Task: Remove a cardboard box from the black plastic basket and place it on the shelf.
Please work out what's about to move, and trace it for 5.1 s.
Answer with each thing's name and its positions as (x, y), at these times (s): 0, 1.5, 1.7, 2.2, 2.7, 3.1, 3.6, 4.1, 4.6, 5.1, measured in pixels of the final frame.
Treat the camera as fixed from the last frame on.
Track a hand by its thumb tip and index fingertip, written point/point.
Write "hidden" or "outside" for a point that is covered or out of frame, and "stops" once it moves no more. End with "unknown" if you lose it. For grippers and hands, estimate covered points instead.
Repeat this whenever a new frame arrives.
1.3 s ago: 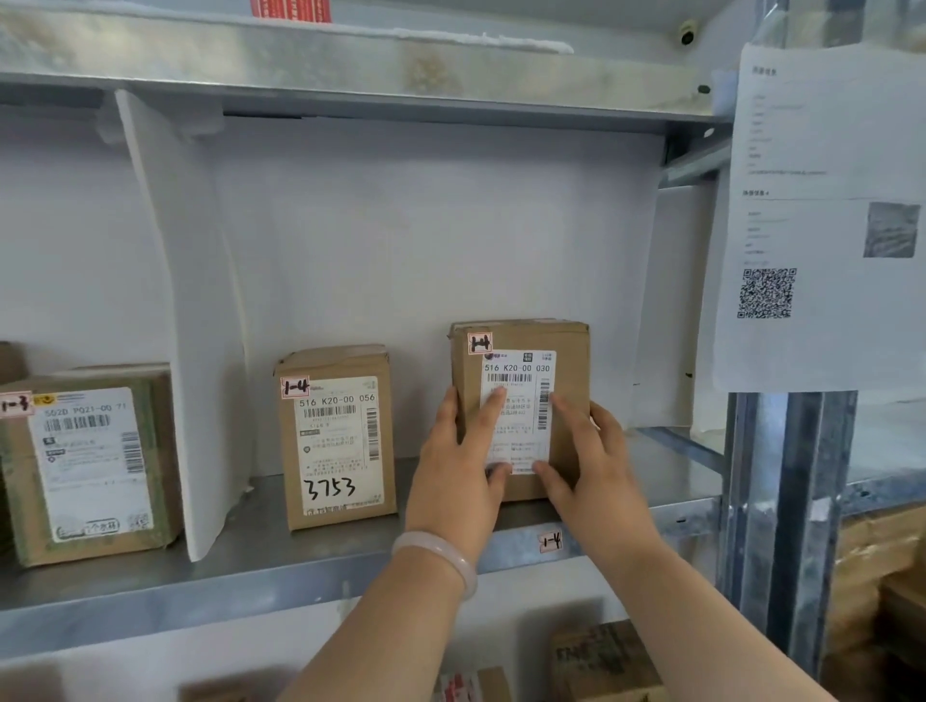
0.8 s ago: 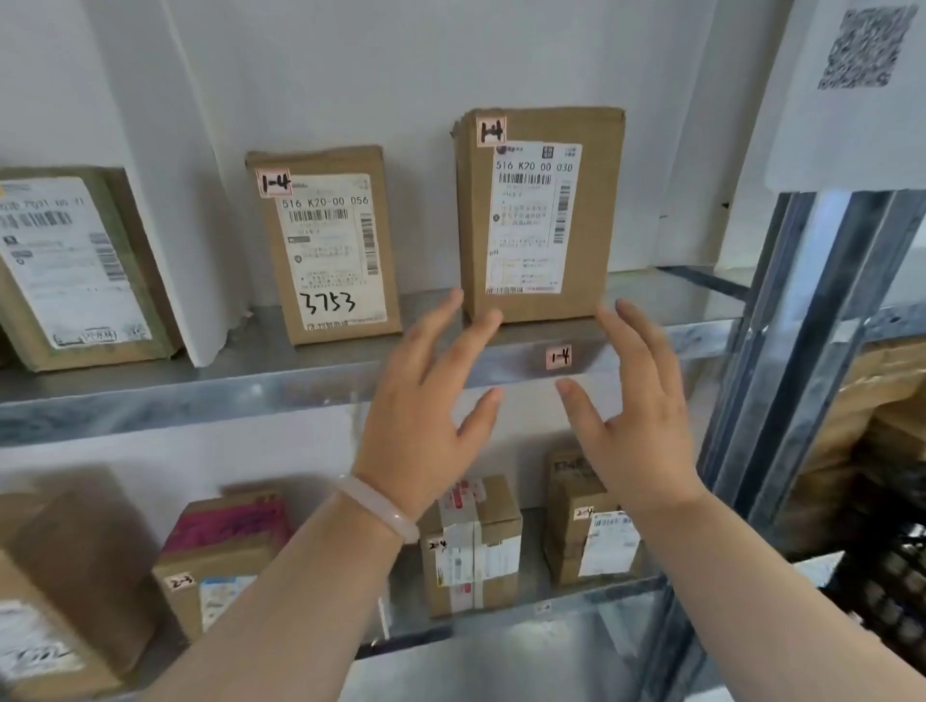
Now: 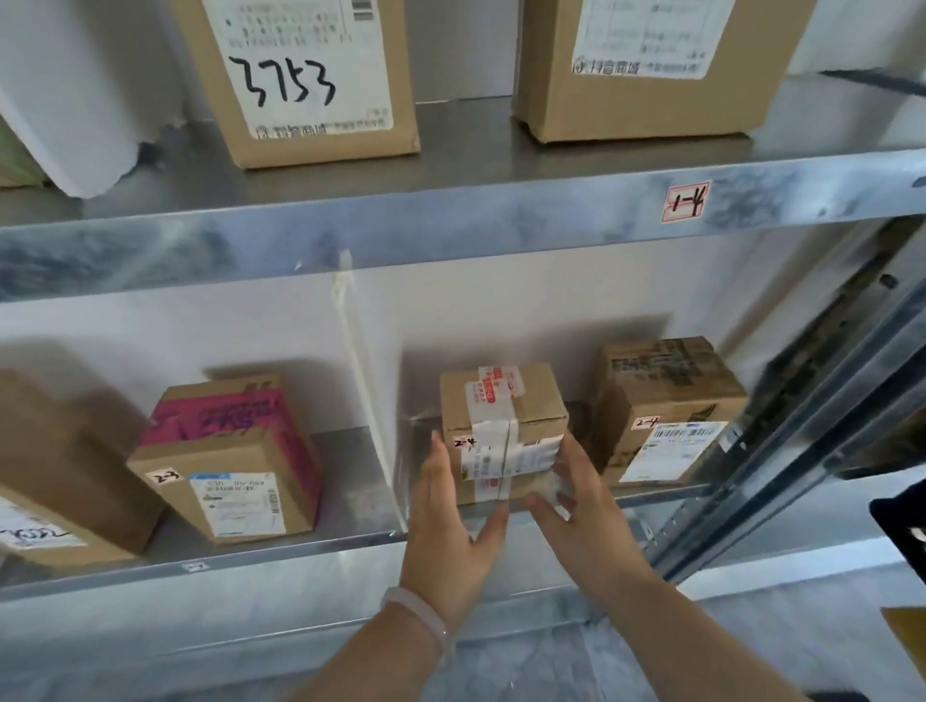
small cardboard box with white and red tape: (503, 431) (496, 413) (496, 413) (496, 413) (496, 413) (496, 413) (496, 413) (496, 413) hidden hidden
cardboard box with black-printed tape: (666, 411) (641, 388) (635, 383) (638, 400) (638, 400) (638, 400) (638, 400) (638, 400) hidden hidden
cardboard box with pink tape: (229, 460) (229, 460) (229, 460) (229, 460) (229, 460) (247, 450) (309, 421) (350, 425) stops
tall cardboard box marked 7022: (61, 478) (61, 478) (61, 478) (61, 478) (61, 478) (61, 478) (61, 478) (61, 478) (61, 478) (12, 428)
left hand: (508, 504)/(449, 423) (623, 429)/(588, 397) (619, 423)/(578, 390) (553, 544)/(550, 489) (212, 583)/(203, 525) (207, 512)/(188, 475) (233, 481)/(223, 448) (23, 600)/outside outside (26, 524)/(22, 486)
right hand: (523, 492)/(541, 426) (670, 425)/(680, 409) (667, 419)/(674, 405) (616, 524)/(620, 482) (323, 598)/(322, 544) (287, 539)/(270, 494) (316, 516)/(304, 467) (170, 592)/(162, 539) (107, 548)/(103, 502) (134, 529)/(125, 487)

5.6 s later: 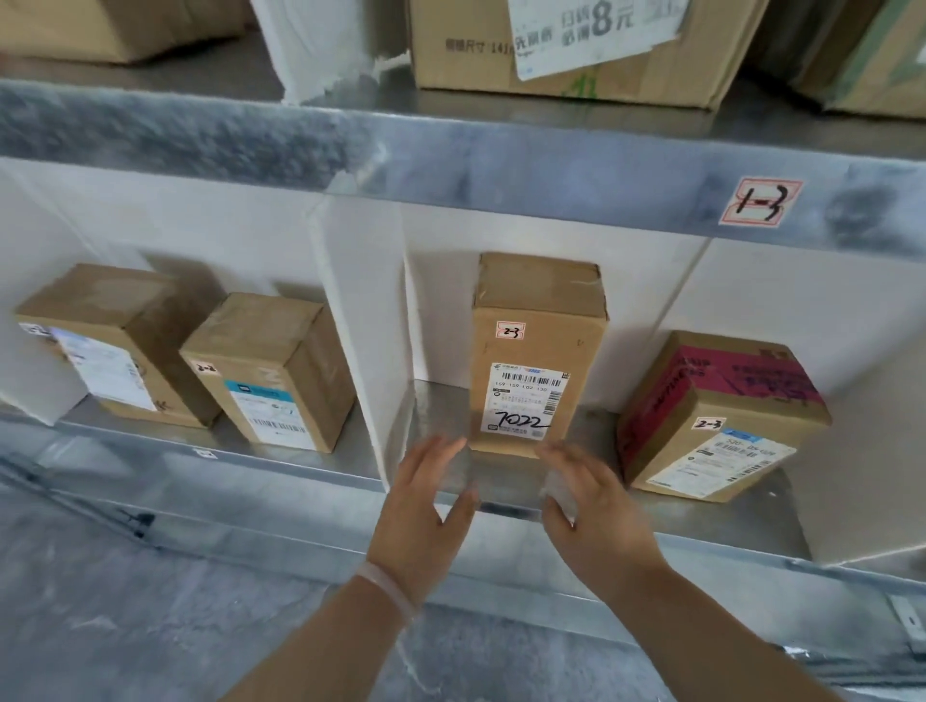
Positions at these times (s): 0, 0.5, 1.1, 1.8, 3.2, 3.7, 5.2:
cardboard box with teal-striped label: (271, 372) (271, 372) (308, 361) (363, 373) stops
left hand: (469, 487)/(464, 436) (277, 486)/(254, 435) (254, 414)/(234, 356) (173, 438)/(170, 389) (88, 405)/(42, 355) outside outside
right hand: (547, 499)/(535, 445) (357, 561)/(327, 509) (311, 465)/(315, 404) (234, 473)/(233, 417) (142, 440)/(146, 392) outside outside

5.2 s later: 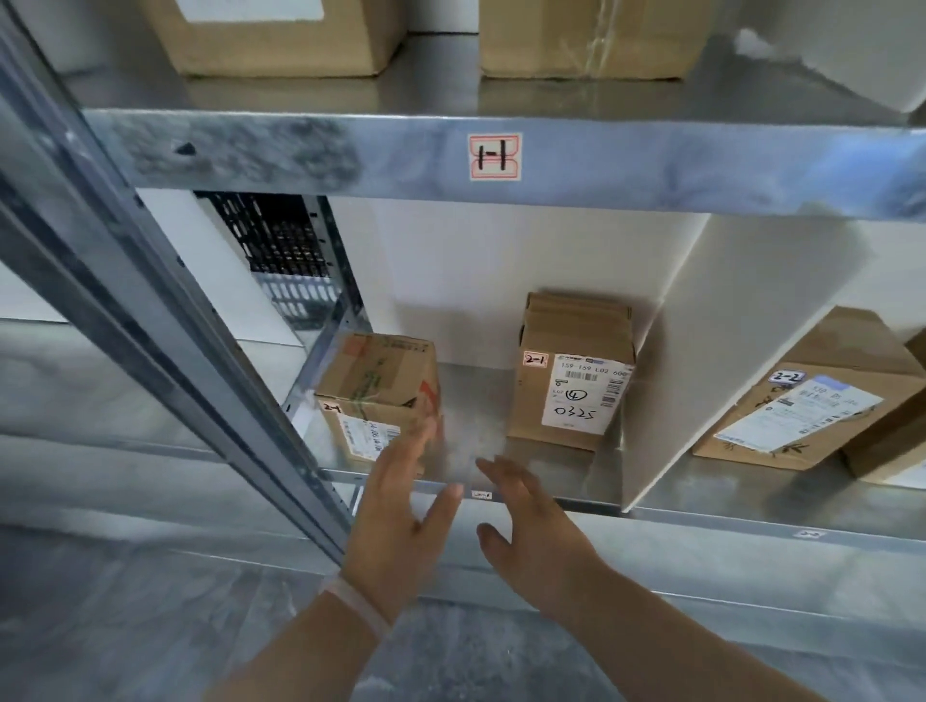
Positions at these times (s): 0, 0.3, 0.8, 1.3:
small cardboard box with red and green print: (379, 394) (379, 394) (406, 368) (409, 365)
left hand: (458, 478)/(434, 418) (373, 476)/(310, 419) (404, 431)/(384, 375) (399, 433)/(372, 376)
right hand: (480, 521)/(479, 453) (426, 513)/(418, 448) (441, 463)/(440, 400) (460, 474)/(456, 404)

